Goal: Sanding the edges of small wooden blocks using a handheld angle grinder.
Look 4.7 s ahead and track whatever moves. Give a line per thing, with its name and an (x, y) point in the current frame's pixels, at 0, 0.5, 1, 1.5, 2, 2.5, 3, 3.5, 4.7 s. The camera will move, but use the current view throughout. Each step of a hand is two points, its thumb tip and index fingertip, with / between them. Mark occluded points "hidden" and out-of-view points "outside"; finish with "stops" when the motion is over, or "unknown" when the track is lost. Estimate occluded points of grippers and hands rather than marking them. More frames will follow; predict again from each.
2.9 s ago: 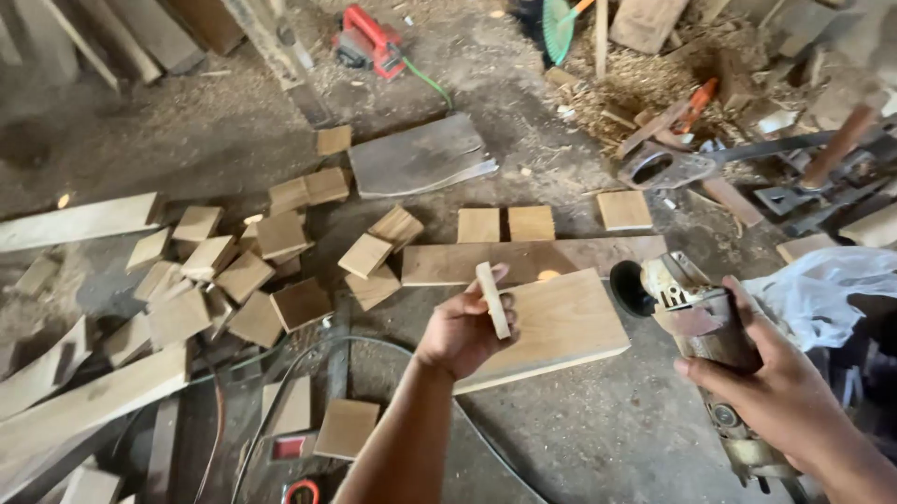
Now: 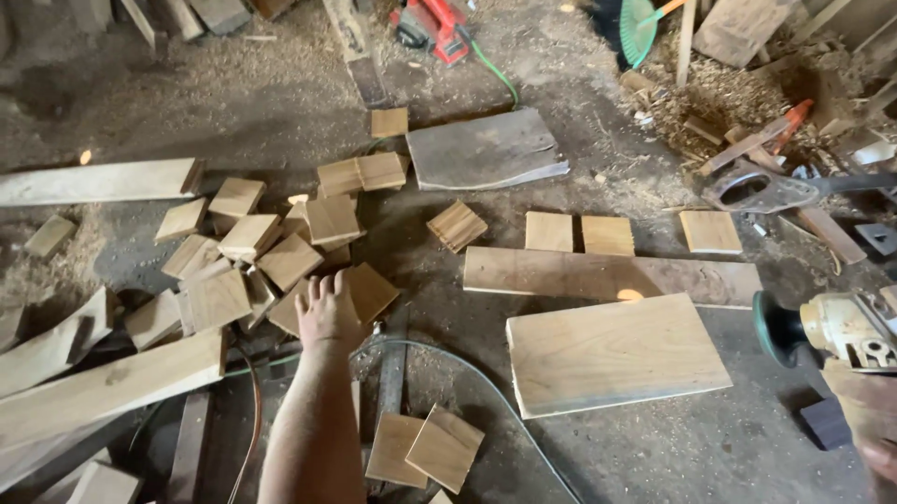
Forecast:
angle grinder: hidden (880, 372) (896, 387) outside outside outside (827, 379) (769, 370) (810, 362)
small square wooden block: (364, 291) (322, 302) (391, 283) (637, 353) (586, 352) (722, 356) (684, 355) (674, 361) (695, 351)
small stack of square wooden blocks: (357, 300) (320, 310) (384, 294) (609, 356) (555, 359) (539, 359) stops
left hand: (375, 326)/(341, 277) (329, 330)/(286, 295) (412, 305)/(371, 279) (601, 390)/(594, 309) (594, 380)/(545, 307) (712, 358)/(659, 330) (660, 365)/(651, 346) stops

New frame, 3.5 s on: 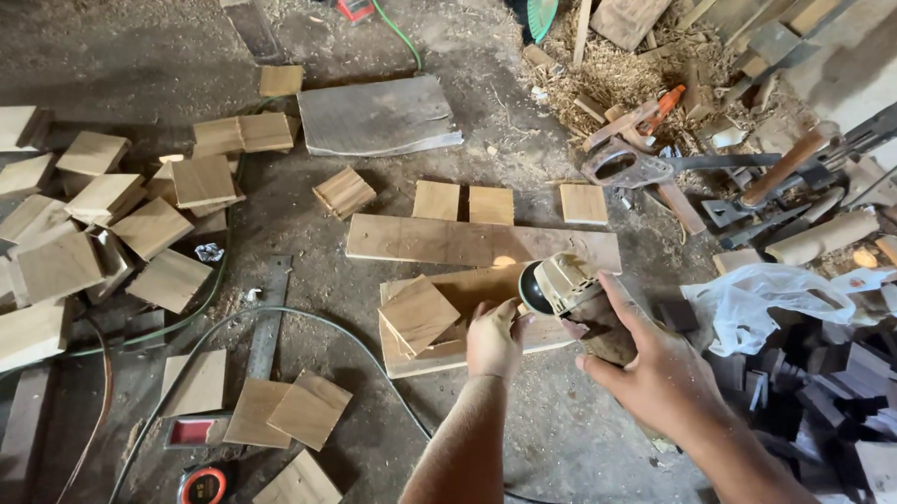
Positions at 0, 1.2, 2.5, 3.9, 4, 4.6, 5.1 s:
angle grinder: (594, 319) (628, 311) (697, 335) (637, 314) (634, 314) (623, 317) (600, 324)
small square wooden block: (521, 314) (535, 305) (566, 300) (548, 310) (548, 310) (543, 314) (535, 322)
left hand: (524, 320)/(523, 303) (526, 322)/(520, 304) (575, 297)/(578, 294) (543, 322)/(537, 314) (543, 322)/(539, 314) (543, 325)/(539, 314) (537, 327)/(540, 312)
right hand: (588, 369)/(606, 275) (616, 348)/(647, 260) (673, 374)/(727, 288) (623, 359)/(651, 271) (620, 357)/(650, 271) (614, 364)/(638, 272) (600, 375)/(614, 281)

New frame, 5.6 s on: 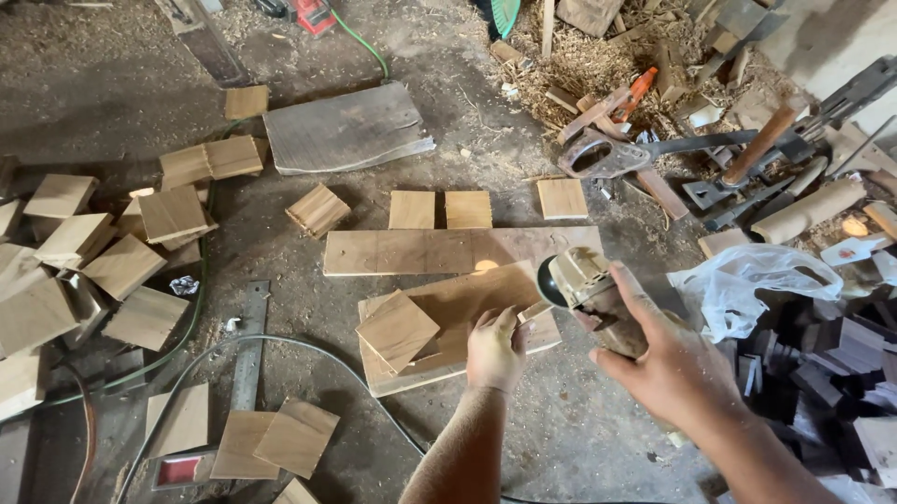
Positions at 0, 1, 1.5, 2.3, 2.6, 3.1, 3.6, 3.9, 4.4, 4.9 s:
angle grinder: (605, 308) (587, 319) (587, 320) (642, 300) (604, 318) (584, 329) (596, 319) (596, 318) (616, 310) (590, 325)
small square wooden block: (531, 314) (523, 320) (523, 320) (536, 310) (525, 321) (516, 324) (521, 318) (522, 320) (528, 316) (519, 323)
right hand: (599, 357)/(620, 265) (591, 372)/(601, 274) (591, 372)/(599, 273) (624, 348)/(658, 256) (601, 372)/(619, 275) (584, 383)/(595, 286) (595, 367)/(609, 271) (593, 367)/(609, 271) (606, 357)/(625, 264) (587, 371)/(600, 281)

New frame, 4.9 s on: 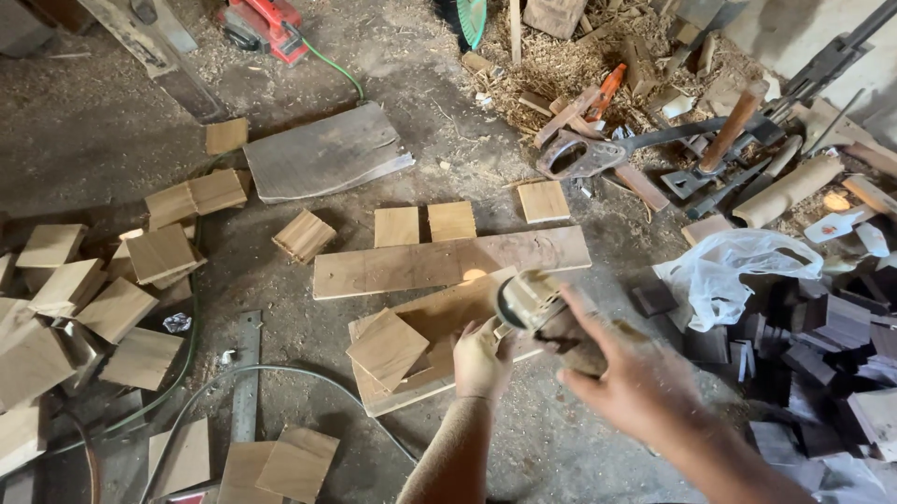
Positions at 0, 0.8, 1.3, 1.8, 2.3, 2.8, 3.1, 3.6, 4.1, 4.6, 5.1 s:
angle grinder: (563, 328) (557, 339) (604, 303) (659, 315) (651, 311) (567, 338) (556, 340) (588, 325) (580, 323) (575, 329) (633, 305)
small square wooden block: (503, 330) (502, 341) (516, 320) (521, 312) (513, 317) (500, 336) (499, 339) (512, 323) (509, 325) (508, 329) (524, 318)
left hand: (517, 338)/(513, 322) (513, 339)/(513, 330) (518, 335)/(512, 320) (525, 332)/(508, 279) (510, 331)/(497, 315) (510, 339)/(504, 321) (515, 341)/(507, 322) stops
right hand: (565, 373)/(569, 283) (565, 394)/(562, 298) (603, 351)/(611, 259) (644, 368)/(679, 275) (635, 368)/(673, 268) (571, 390)/(576, 294) (564, 392)/(564, 296) (585, 371)/(596, 276) (582, 368)/(593, 272) (578, 375)/(582, 282) (621, 349)/(644, 261)

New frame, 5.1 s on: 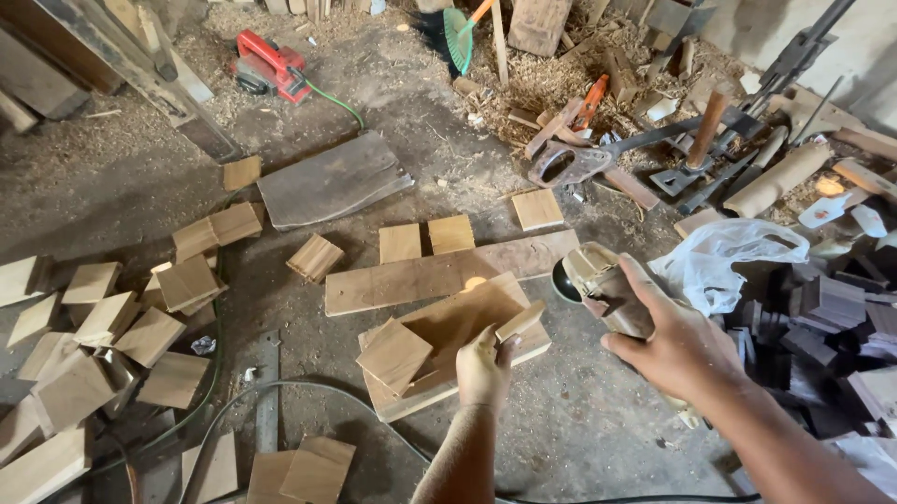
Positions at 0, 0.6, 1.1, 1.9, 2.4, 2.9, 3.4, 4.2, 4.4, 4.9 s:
angle grinder: (617, 300) (630, 310) (582, 319) (555, 329) (585, 312) (553, 329) (580, 314) (592, 309) (576, 317) (563, 329)
small square wooden block: (520, 321) (525, 314) (512, 330) (506, 336) (514, 327) (503, 336) (516, 327) (519, 325) (514, 330) (507, 336)
left hand: (513, 342)/(507, 330) (518, 317)/(519, 315) (515, 341)/(505, 329) (511, 344)/(509, 330) stops
right hand: (608, 343)/(624, 257) (620, 360)/(647, 268) (582, 370)/(595, 276) (560, 375)/(560, 286) (584, 362)/(595, 272) (560, 375)/(557, 286) (579, 363)/(592, 270) (591, 358)/(602, 267) (578, 366)/(583, 271) (566, 377)/(568, 287)

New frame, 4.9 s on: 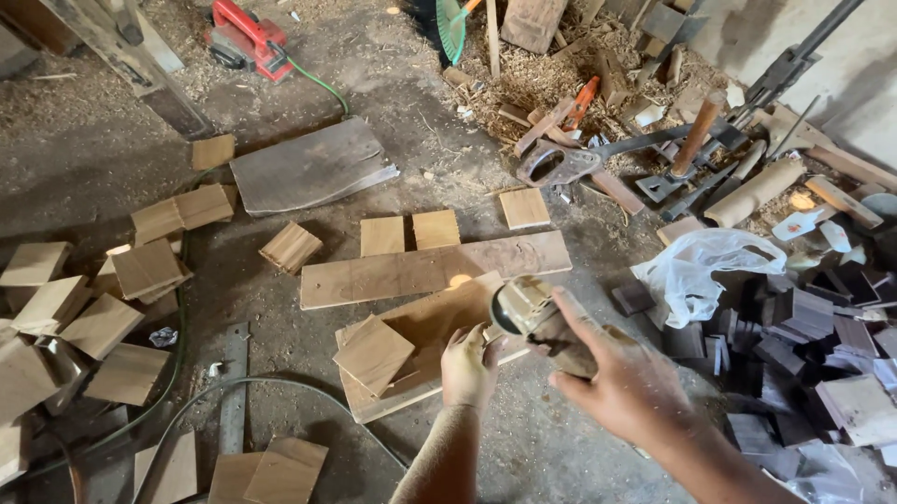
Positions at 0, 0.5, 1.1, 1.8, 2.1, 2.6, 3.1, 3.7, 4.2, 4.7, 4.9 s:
angle grinder: (555, 330) (575, 319) (568, 323) (542, 341) (576, 322) (558, 329) (580, 320) (547, 333) (579, 314) (559, 328) (542, 339)
right hand: (556, 379)/(562, 287) (572, 365)/(585, 271) (566, 370)/(574, 279) (548, 390)/(545, 297) (575, 370)/(581, 279) (559, 375)/(566, 283) (577, 364)/(579, 278) (549, 382)/(547, 294) (580, 355)/(578, 269) (559, 366)/(558, 276) (553, 377)/(540, 289)

